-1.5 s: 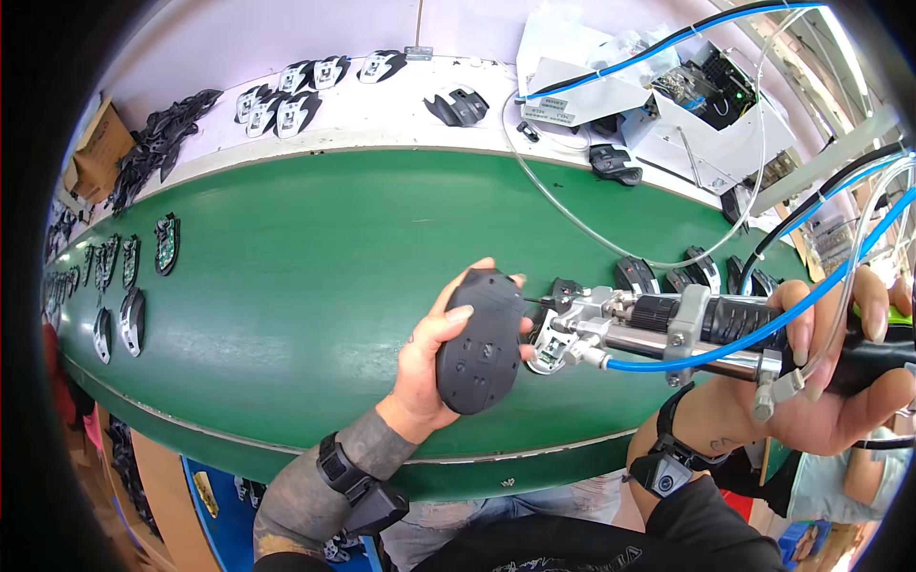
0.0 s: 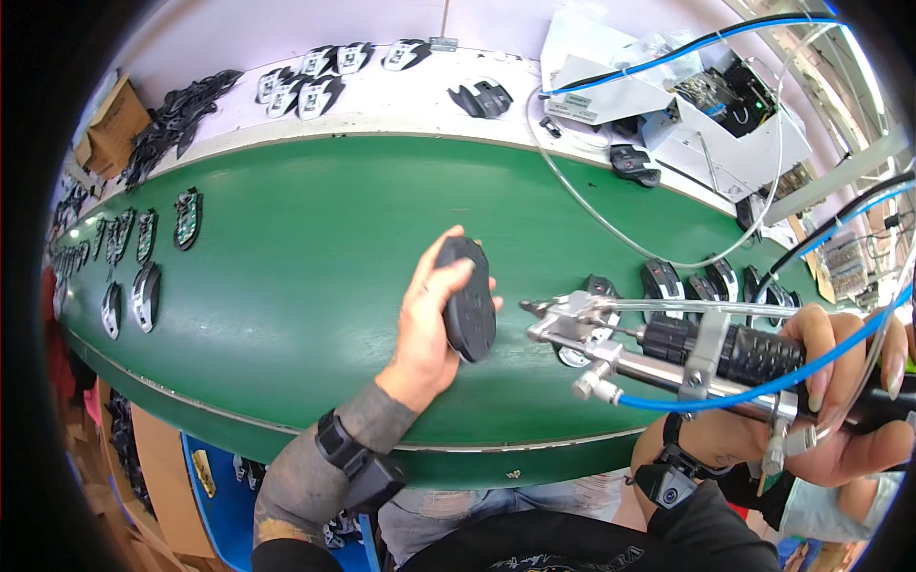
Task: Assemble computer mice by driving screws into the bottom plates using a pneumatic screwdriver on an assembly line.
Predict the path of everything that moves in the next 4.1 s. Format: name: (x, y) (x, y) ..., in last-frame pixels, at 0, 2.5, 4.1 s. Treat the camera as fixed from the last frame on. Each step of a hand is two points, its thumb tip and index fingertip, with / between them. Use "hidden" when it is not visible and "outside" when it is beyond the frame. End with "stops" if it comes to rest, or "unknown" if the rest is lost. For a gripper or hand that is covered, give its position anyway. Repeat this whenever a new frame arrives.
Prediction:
pneumatic screwdriver: (737, 353) hidden (767, 348)
black and white mouse: (467, 300) (527, 326) (527, 326)
black and white mouse top shell: (146, 296) (158, 282) (230, 234)
left hand: (464, 267)/(464, 231) (176, 262)/(145, 249) (248, 209)/(233, 188)

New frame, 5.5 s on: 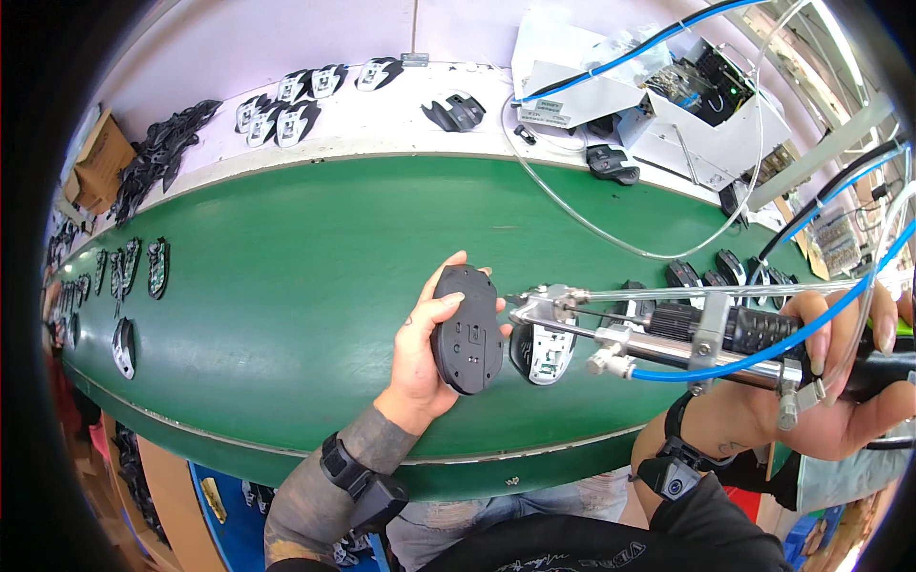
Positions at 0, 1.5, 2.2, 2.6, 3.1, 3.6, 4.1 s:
pneumatic screwdriver: (737, 336) (834, 305) (855, 353) (865, 336) (835, 230) (736, 326) (717, 315)
black mouse base with circuit board: (468, 329) (433, 286) (445, 300) (456, 290) (444, 313) (479, 345) (482, 347)
left hand: (456, 299)/(467, 257) (476, 331)/(481, 303) (475, 352)/(486, 337) (482, 347)/(491, 334) (465, 330)/(450, 269) (471, 313)/(493, 279) (472, 314)/(496, 275)
right hand: (902, 396)/(913, 287) (892, 354)/(853, 197) (894, 410)/(850, 220) (898, 405)/(894, 215) (805, 243)/(817, 150) (901, 344)/(893, 220) unknown

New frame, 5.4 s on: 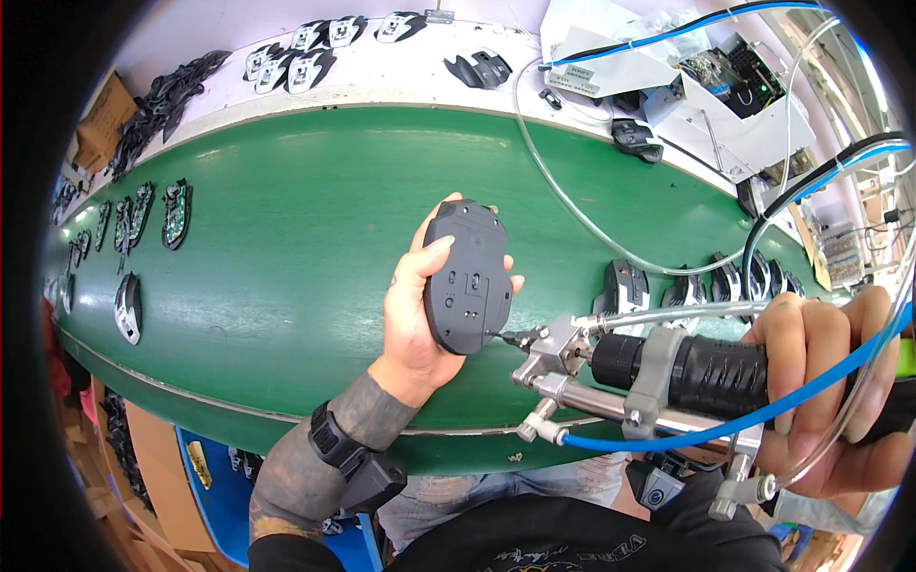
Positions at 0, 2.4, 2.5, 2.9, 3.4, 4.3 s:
pneumatic screwdriver: (708, 379) (712, 343) (717, 341) (757, 340) (774, 352) (781, 350)
left hand: (441, 242)/(462, 197) (312, 416)/(299, 411) (324, 406)/(310, 399) (327, 321)/(314, 308) (297, 316)/(287, 300) (294, 326)/(287, 307)

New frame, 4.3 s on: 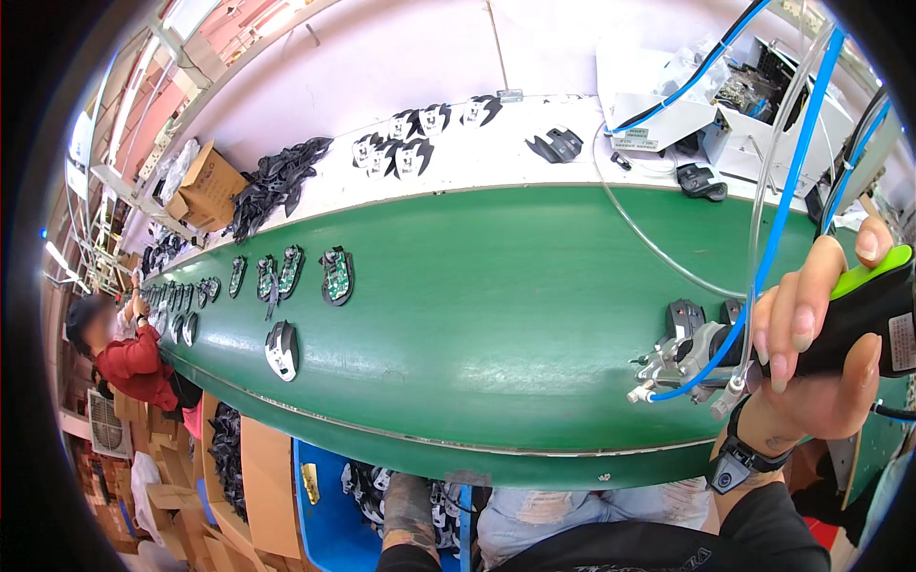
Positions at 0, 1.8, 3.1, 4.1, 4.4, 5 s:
pneumatic screwdriver: (751, 347) (783, 352) (814, 342) (795, 327) (780, 320) (790, 323)
black mouse base with circuit board: (336, 276) (336, 276) (336, 276) hidden hidden (545, 291)
black and white mouse top shell: (282, 350) (282, 350) (282, 350) (366, 264) (364, 269) (514, 317)
black and white mouse top shell: hidden (316, 249) (517, 171) stops
black and white mouse top shell: hidden (308, 232) (456, 184) stops
black and white mouse top shell: hidden (325, 175) (451, 154) stops
left hand: (420, 374)/(413, 359) (262, 185)/(287, 154) (364, 275)/(329, 267) (385, 260)/(358, 243) (378, 260)/(356, 245) (523, 250)/(545, 240)

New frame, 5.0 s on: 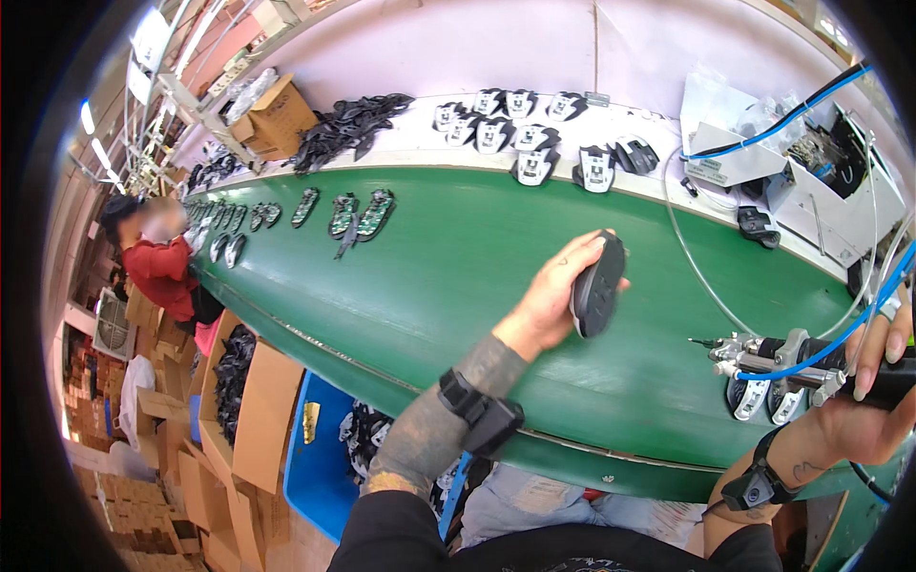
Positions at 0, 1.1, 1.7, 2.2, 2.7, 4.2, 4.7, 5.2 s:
pneumatic screwdriver: (816, 357) (811, 361) (796, 353) (798, 357) (798, 348) (783, 409) (758, 405) (768, 389)
black mouse base with circuit board: (601, 285) (631, 347) (638, 356) (611, 317) (622, 331) (600, 302) (623, 320) hidden
black and white mouse top shell: (580, 293) hidden hidden hidden hidden hidden hidden (640, 332)
left hand: (593, 239)/(611, 237) (632, 309)/(660, 297) (647, 322)/(672, 307) (606, 277)/(625, 266) (614, 296)/(645, 278) (586, 267)/(598, 254) (613, 283)/(629, 265) (644, 310)/(636, 280)

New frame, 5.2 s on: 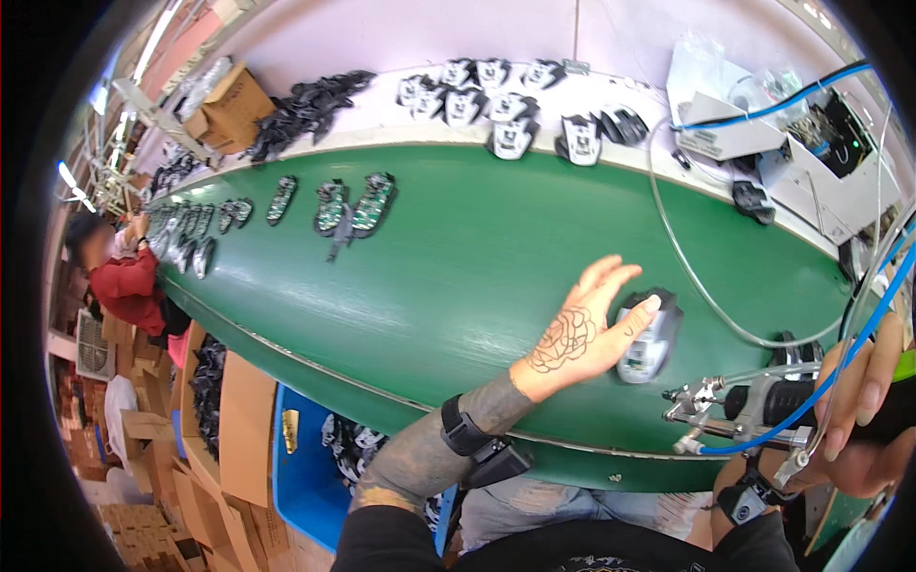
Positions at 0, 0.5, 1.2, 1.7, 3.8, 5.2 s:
pneumatic screwdriver: (794, 403) (845, 407) (857, 403) (843, 399) (842, 373) (844, 389)
black and white mouse top shell: (647, 336) (710, 353) stops
black and white mouse top shell: (580, 139) (580, 139) (580, 139) (577, 140) (401, 211) (417, 205)
black and white mouse top shell: (511, 137) (511, 137) (511, 137) (511, 137) (507, 150) (353, 207)
black and white mouse top shell: (511, 107) (511, 107) (511, 107) (511, 107) (502, 130) (269, 250)
left hand: (638, 300)/(627, 265) (335, 245)/(320, 256) (410, 144)/(366, 135) (604, 158)/(580, 123) (526, 166)/(511, 125) (441, 210)/(417, 182)

